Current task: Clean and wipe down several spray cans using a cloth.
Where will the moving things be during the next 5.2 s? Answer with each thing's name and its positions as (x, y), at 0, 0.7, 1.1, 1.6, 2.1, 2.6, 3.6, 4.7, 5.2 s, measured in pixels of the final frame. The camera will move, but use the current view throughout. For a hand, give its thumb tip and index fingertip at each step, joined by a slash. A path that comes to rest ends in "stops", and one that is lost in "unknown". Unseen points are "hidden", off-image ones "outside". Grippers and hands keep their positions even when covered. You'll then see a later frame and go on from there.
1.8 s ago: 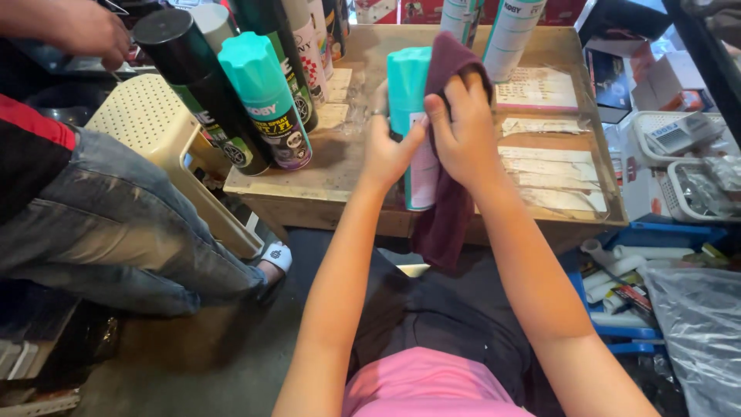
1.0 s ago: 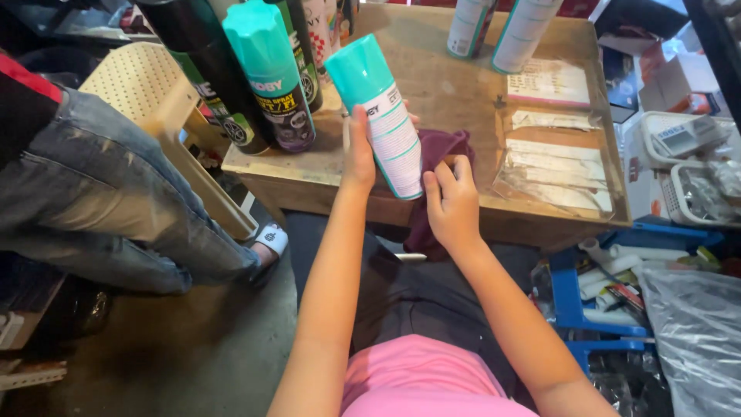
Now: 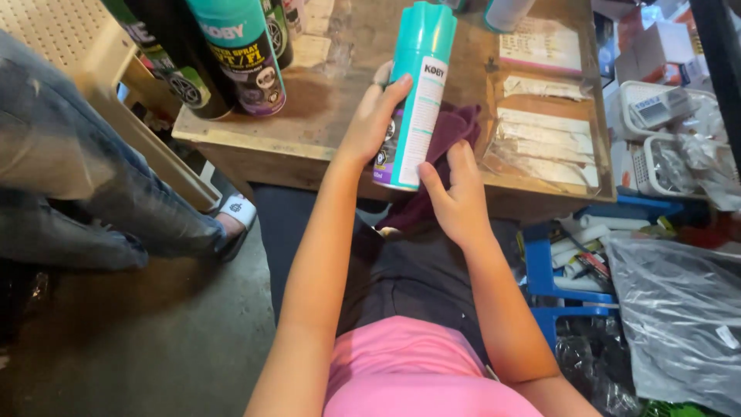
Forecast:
teal-capped Koby spray can: (416, 98) (416, 116) (415, 127) (414, 109) (414, 113) (413, 118) (409, 111) (391, 102) (407, 120)
maroon cloth: (442, 156) (445, 154) (473, 86) (451, 113) (452, 127) (451, 127) (445, 128) (406, 109) (416, 92)
left hand: (403, 82)/(413, 63) (415, 96)/(419, 95) (419, 108)/(421, 105) (410, 87)/(406, 89) (399, 79)/(409, 84) (414, 92)/(412, 74) (409, 83)/(398, 70) (389, 93)/(401, 93) (390, 90)/(402, 94)
right hand: (423, 170)/(434, 141) (424, 165)/(443, 137) (431, 87)/(455, 57) (448, 84)/(451, 62) (513, 88)/(461, 61) (478, 79)/(453, 59) (464, 89)/(458, 78) (370, 153)/(417, 87) (403, 94)/(439, 37)

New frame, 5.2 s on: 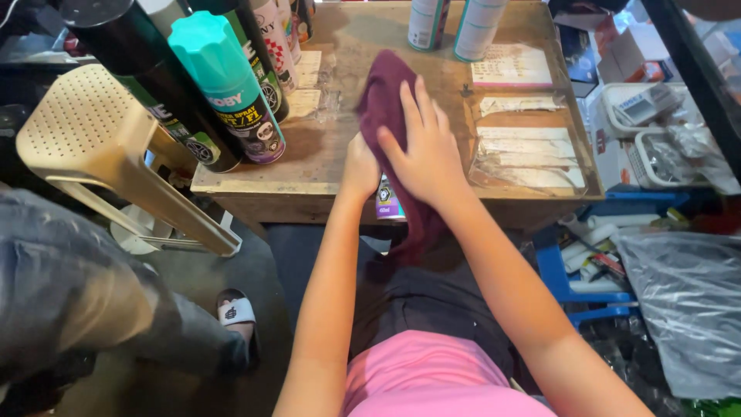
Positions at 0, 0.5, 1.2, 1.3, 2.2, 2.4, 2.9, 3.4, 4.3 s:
teal-capped Koby spray can: (390, 156) (387, 153) (388, 150) (385, 152) (383, 142) (389, 149) (385, 150) (383, 136) (376, 152)
maroon cloth: (394, 133) (403, 160) (413, 165) (412, 154) (403, 153) (404, 152) (402, 145) (391, 152) (381, 167)
left hand: (372, 134)/(384, 135) (374, 140)/(387, 140) (378, 129)/(386, 115) (375, 129)/(383, 114) (370, 132)/(383, 125) (371, 131)/(382, 119) (375, 133)/(387, 124) (383, 131)/(390, 122) (374, 153)/(348, 122)
right hand: (382, 136)/(406, 87) (363, 103)/(410, 79) (397, 182)/(395, 139) (379, 144)/(383, 101) (366, 154)/(383, 108) (377, 97)/(399, 61) (386, 156)/(395, 108) (370, 196)/(372, 149) (373, 190)/(387, 134)

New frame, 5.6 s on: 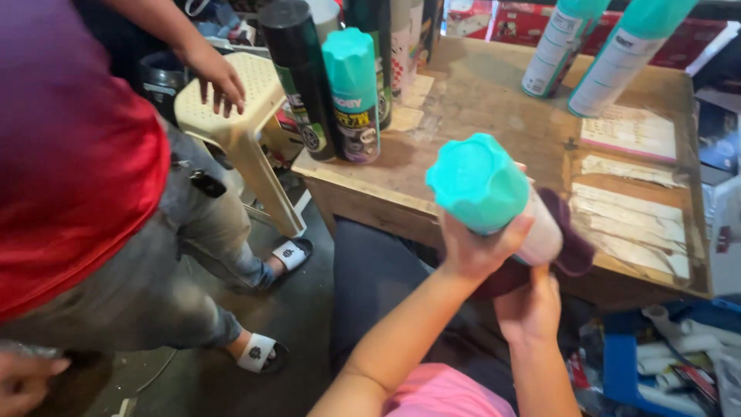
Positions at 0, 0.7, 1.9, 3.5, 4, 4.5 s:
teal-capped Koby spray can: (500, 203) (430, 114) (408, 106) (417, 117) stops
maroon cloth: (553, 246) (530, 264) (507, 264) hidden hidden (579, 166)
teal-capped Koby spray can: (625, 52) (625, 52) (625, 52) (625, 52) (518, 124) (482, 148)
left hand: (529, 217)/(504, 166) (452, 123)/(397, 103) (423, 138)/(397, 126) (440, 140)/(428, 159) (442, 148)/(428, 166) (480, 179)/(461, 136)
right hand: (546, 260)/(524, 245) (571, 268)/(538, 242) (543, 264)/(517, 242) unknown

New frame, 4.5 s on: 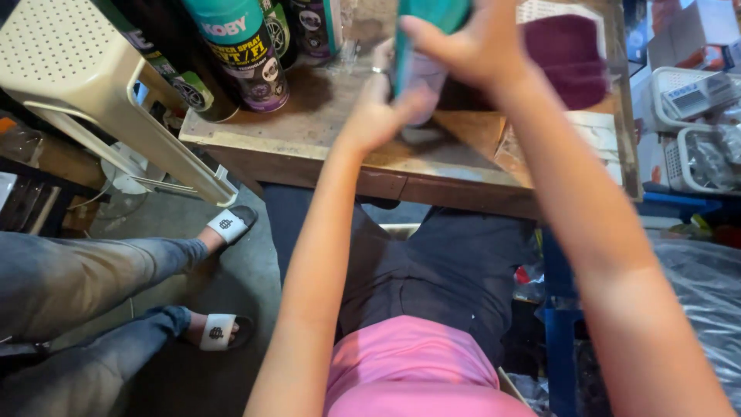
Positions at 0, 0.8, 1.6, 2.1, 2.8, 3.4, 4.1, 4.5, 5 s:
maroon cloth: (544, 64) (522, 68) (512, 64) (494, 82) (512, 57) (497, 79) (504, 60) (510, 46) (515, 63)
teal-capped Koby spray can: (424, 52) (416, 53) (409, 40) (390, 40) (396, 52) (412, 45) (403, 42) (405, 37) (419, 38)
left hand: (425, 95)/(395, 38) (407, 71)/(415, 80) (381, 54)/(408, 60) (356, 40)/(388, 39) (373, 47)/(382, 39) (383, 48)/(410, 62) (368, 45)/(396, 58) (377, 46)/(394, 52) (399, 44)/(409, 50)
right hand: (403, 19)/outside (469, 65)/(478, 46) (410, 79)/(449, 15) (361, 185)/(389, 113) (395, 42)/outside (360, 183)/(383, 113) (369, 84)/(386, 21) (365, 16)/outside (403, 72)/(401, 44)

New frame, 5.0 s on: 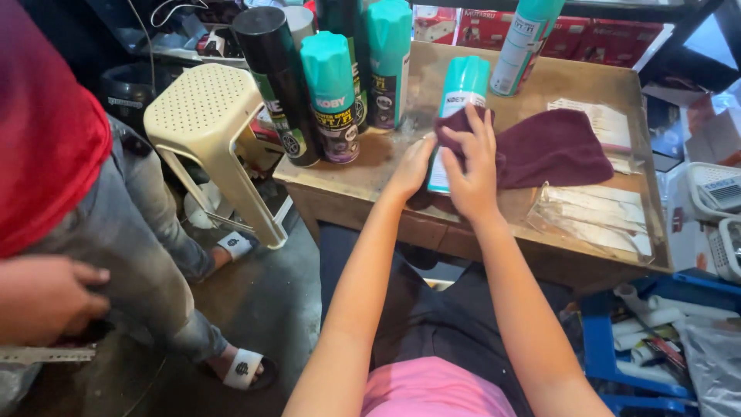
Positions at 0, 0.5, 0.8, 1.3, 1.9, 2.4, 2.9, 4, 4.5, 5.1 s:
maroon cloth: (533, 147) (539, 143) (540, 145) (527, 158) (523, 158) (522, 180) (514, 159) (516, 185) (500, 173) (523, 174)
teal-capped Koby spray can: (459, 125) (464, 132) (467, 145) (463, 148) (461, 145) (464, 148) (461, 141) (473, 160) (462, 174) (471, 176)
left hand: (442, 128)/(450, 133) (480, 126)/(471, 131) (453, 115)/(470, 132) (442, 127)/(464, 132) (437, 129)/(461, 142) (439, 143)/(446, 128) (446, 146)/(448, 132) (448, 144)/(461, 141) (447, 144)/(471, 148) (453, 152)/(464, 147)
right hand: (443, 149)/(444, 128) (489, 150)/(475, 123) (487, 181)/(483, 145) (433, 189)/(442, 152) (423, 212)/(438, 176) (430, 259)/(435, 217) (463, 139)/(451, 123) (465, 231)/(471, 217) (448, 176)/(484, 138) (490, 187)/(469, 168)

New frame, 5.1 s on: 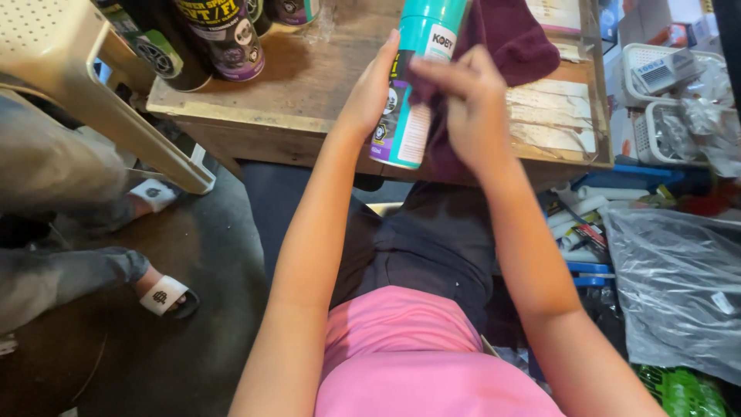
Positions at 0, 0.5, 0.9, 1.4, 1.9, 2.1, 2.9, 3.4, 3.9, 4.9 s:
maroon cloth: (480, 64) (483, 60) (477, 75) (482, 64) (481, 67) (482, 66) (498, 66) (489, 72) (483, 79) (474, 90)
right hand: (441, 86)/(414, 63) (439, 90)/(411, 65) (430, 134)/(400, 117) (451, 64)/(422, 39) (451, 67)/(423, 39) (441, 94)/(411, 74) (459, 44)/(437, 26) (426, 141)/(404, 133) (443, 146)/(417, 127) (420, 168)/(417, 135)

